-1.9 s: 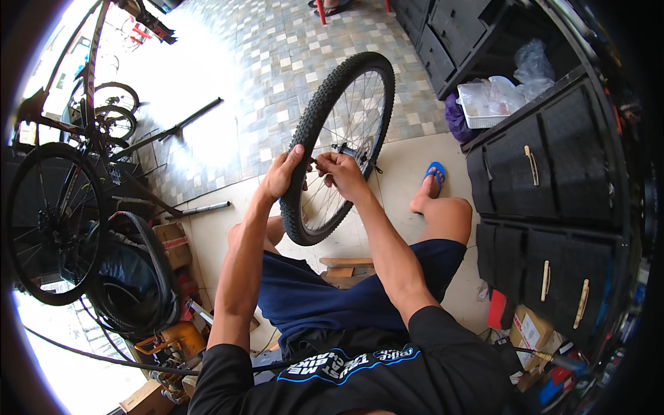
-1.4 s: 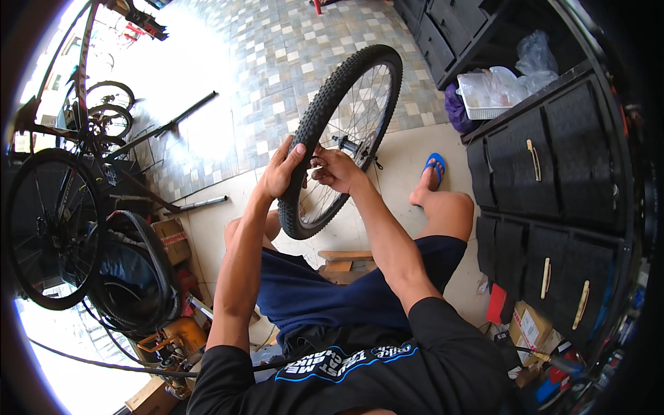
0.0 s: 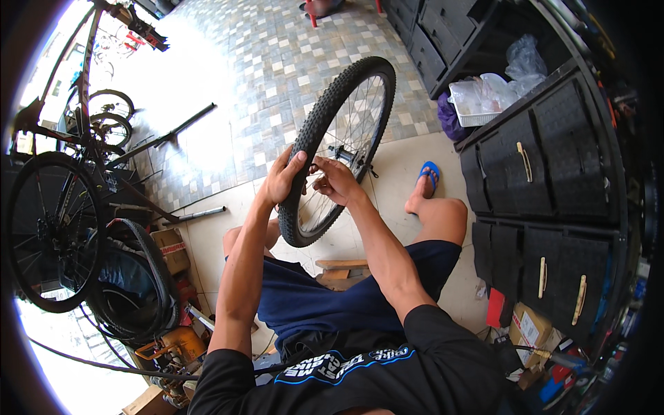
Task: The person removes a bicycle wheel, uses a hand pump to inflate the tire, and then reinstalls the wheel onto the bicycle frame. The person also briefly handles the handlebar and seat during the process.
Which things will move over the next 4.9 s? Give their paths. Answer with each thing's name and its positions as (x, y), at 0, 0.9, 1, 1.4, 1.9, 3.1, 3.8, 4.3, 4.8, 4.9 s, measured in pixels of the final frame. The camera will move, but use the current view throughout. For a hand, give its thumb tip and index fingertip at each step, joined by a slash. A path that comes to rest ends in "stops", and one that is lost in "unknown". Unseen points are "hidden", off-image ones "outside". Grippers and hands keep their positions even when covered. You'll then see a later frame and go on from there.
bicycle wheel with knobby tire: (339, 151) (339, 155) (339, 157) (342, 153) (344, 152) (357, 152) (379, 146) stops
left hand: (303, 150)/(307, 158) (304, 152)/(309, 161) (305, 153)/(309, 162) (310, 149)/(313, 156) (316, 149)/(316, 156) (335, 110)/(320, 104) (355, 92)/(340, 88) (341, 86)/(326, 82) (346, 90)/(331, 86) (349, 92)/(334, 89)
right hand: (318, 158)/(313, 165) (320, 159)/(315, 166) (323, 160)/(316, 166) (324, 156)/(318, 162) (326, 154)/(321, 161) (634, 192)/(636, 187) unknown

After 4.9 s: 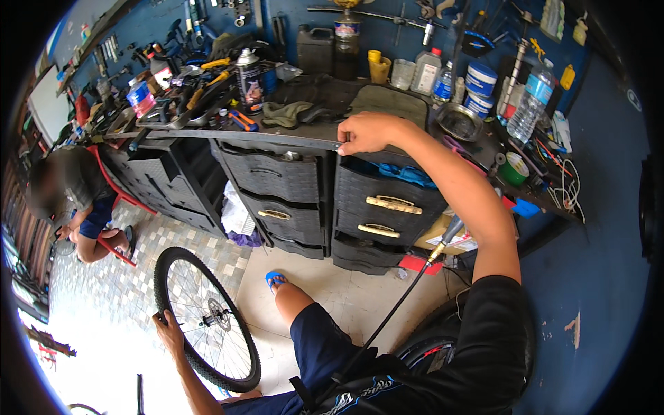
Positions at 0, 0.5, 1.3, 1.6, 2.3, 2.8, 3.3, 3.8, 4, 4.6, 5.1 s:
bicycle wheel with knobby tire: (209, 320) (206, 321) (216, 290) (252, 289) (257, 289) (251, 287) (246, 282) (241, 278) stops
crumpled olive rag: (287, 112) (287, 112) (287, 112) (287, 112) (287, 112) (287, 112) (287, 112) (342, 31) (336, 44) (329, 68) (324, 86)
black pliers: (413, 136) (413, 136) (413, 136) (413, 136) (413, 136) (426, 100) (396, 120) stops
orange and blue utility knife: (243, 120) (243, 120) (243, 120) (243, 120) (243, 120) (243, 120) (243, 120) (243, 120) (243, 120) (239, 122) (290, 116)
left hand: (164, 311)/(160, 315) (170, 310)/(165, 313) (210, 284)/(194, 266) (234, 288)/(221, 272) (235, 279)/(220, 267) (230, 278)/(215, 268) (232, 278)/(217, 269) (230, 277)/(217, 268) (233, 275)/(219, 267) (237, 271)/(222, 265) (241, 273)/(226, 268)
right hand: (341, 154)/(346, 144) (283, 142)/(287, 134) (268, 246)/(274, 238) (324, 233)/(331, 231) (473, 148)/(482, 154) (430, 118)/(434, 110) (323, 118)/(326, 99) (335, 5)/(342, 11) (330, 29)/(336, 25) (241, 140)/(258, 135) (307, 117)/(311, 118)

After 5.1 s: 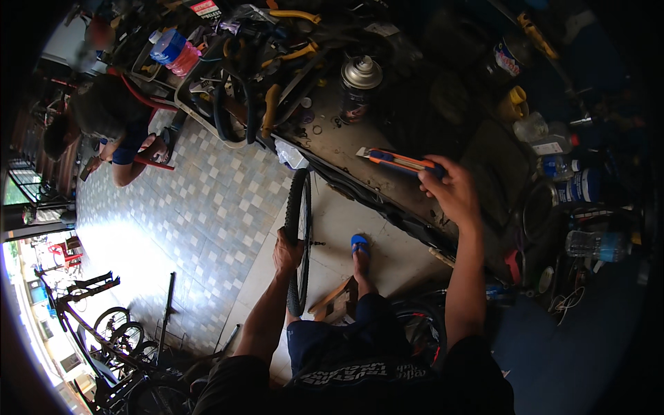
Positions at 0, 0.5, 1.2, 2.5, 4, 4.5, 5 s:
bicycle wheel with knobby tire: (299, 242) (299, 243) (307, 249) (315, 249) (313, 250) stops
pink plastic tool: (513, 266) (513, 266) (513, 266) (513, 266) (542, 250) (514, 252) (495, 249)
right hand: (421, 174)/(422, 161) (407, 167)/(414, 152) (511, 243)/(519, 238) (528, 285)/(532, 283) (538, 258)/(543, 256) (514, 262)/(523, 251) (511, 272)/(515, 269)

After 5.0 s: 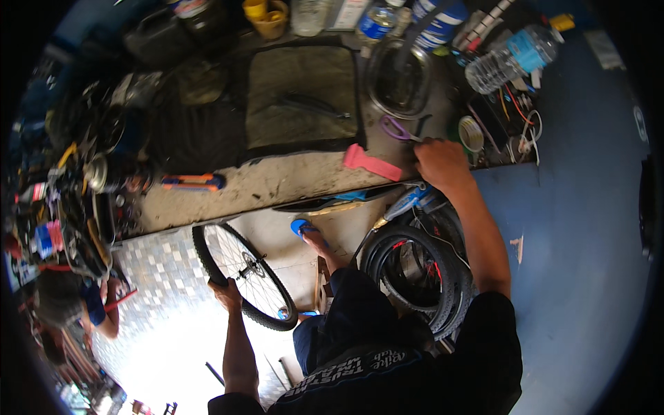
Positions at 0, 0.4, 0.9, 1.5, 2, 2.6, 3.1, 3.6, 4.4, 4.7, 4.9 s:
bicycle wheel with knobby tire: (245, 275) (230, 292) (224, 314) (239, 325) (244, 325) (245, 325) stops
small metal valve tool: hidden (322, 240) (232, 317) (233, 331) (237, 334) (238, 331) (239, 333) (238, 331) stops
left hand: (229, 279)/(213, 277) (219, 304)/(210, 305) (210, 331)/(213, 330) (216, 340)/(217, 338) (223, 344)/(223, 342) (225, 343)/(225, 341) stops
right hand: (425, 163)/(427, 156) (323, 239)/(319, 231) (235, 319)/(230, 319) (233, 330)/(228, 328) (240, 333)/(236, 332) (240, 331)/(235, 329) (239, 331)/(235, 331) (242, 331)/(236, 331) (235, 326)/(237, 327) stops

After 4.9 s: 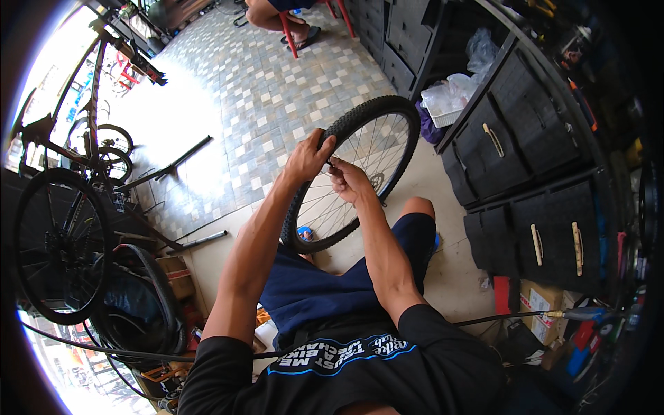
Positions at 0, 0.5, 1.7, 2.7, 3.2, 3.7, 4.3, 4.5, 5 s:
small metal valve tool: (329, 164) (328, 166) hidden (336, 177) stops
left hand: (333, 137)/(322, 141) (331, 138)/(324, 139) (345, 152)/(328, 140) (340, 154)/(321, 145) (344, 150)/(324, 143) (342, 156)/(323, 147) stops
right hand: (333, 157)/(331, 163) (329, 158)/(324, 161) (344, 167)/(341, 166) (335, 164)/(330, 167) (340, 162)/(334, 162) (339, 165)/(332, 165) (340, 168)/(335, 167) (339, 169)/(334, 168) (340, 173)/(335, 173)

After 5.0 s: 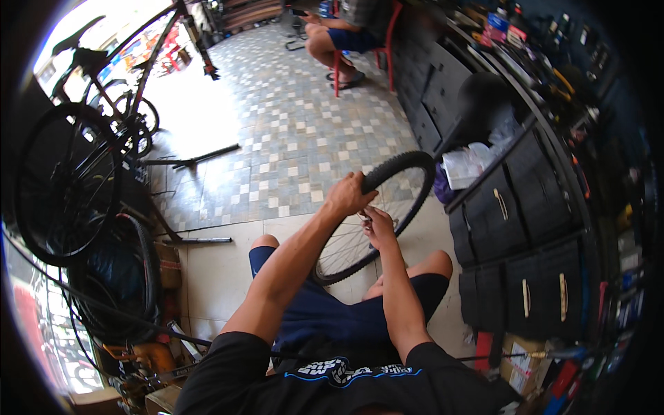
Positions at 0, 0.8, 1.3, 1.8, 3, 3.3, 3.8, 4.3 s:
bicycle wheel with knobby tire: (371, 218) (379, 218) (382, 197) (378, 203) (372, 203) stops
blue tire inflator with gauge and hose: hidden (574, 355) (575, 350) (615, 331) (376, 236) (376, 234) stops
left hand: (375, 194)/(359, 183) (385, 189)/(370, 176) (373, 192)/(360, 178) (365, 200)/(352, 185) (362, 183)/(355, 196) (355, 183)/(355, 192) stops
right hand: (366, 208)/(361, 207) (587, 235)/(594, 232) (571, 338)/(567, 342) (619, 309)/(611, 309) (371, 247)/(367, 244) stops

